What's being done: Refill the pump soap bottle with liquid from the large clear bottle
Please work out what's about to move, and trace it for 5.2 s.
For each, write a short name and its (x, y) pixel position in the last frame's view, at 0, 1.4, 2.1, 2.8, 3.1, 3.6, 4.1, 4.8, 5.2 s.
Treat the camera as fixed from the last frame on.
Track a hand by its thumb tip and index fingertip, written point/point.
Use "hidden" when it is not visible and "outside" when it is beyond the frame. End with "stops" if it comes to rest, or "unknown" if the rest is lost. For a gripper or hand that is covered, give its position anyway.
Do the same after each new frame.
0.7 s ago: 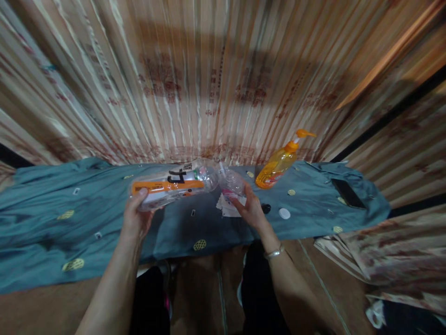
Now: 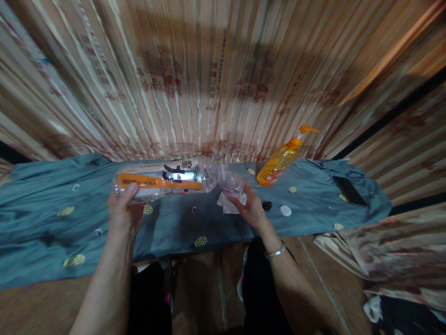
left hand: (142, 181)/(136, 174) (145, 184)/(126, 176) (150, 184)/(125, 176) (150, 185)/(127, 177) (148, 184)/(125, 176) (152, 188)/(126, 178) (152, 187)/(124, 176) stops

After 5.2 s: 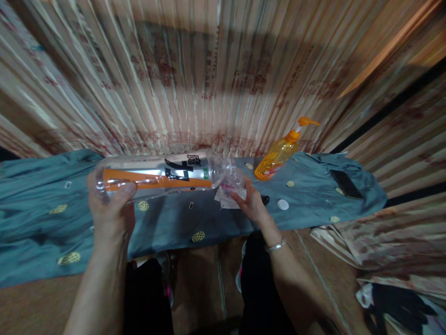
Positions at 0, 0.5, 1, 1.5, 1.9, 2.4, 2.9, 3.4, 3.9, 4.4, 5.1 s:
large clear bottle with orange and silver label: (161, 174) (161, 174) (162, 174) (162, 175) (162, 175) (163, 176) (163, 180) (163, 180) (165, 181) (167, 181) (168, 183)
left hand: (142, 183)/(114, 170) (142, 183)/(112, 168) (142, 185)/(115, 168) (143, 185)/(116, 166) (142, 186)/(114, 167) (142, 185)/(114, 167) (144, 191)/(107, 170) (145, 193)/(104, 170) (150, 195)/(109, 165) (152, 199)/(111, 169) (151, 198)/(114, 170)

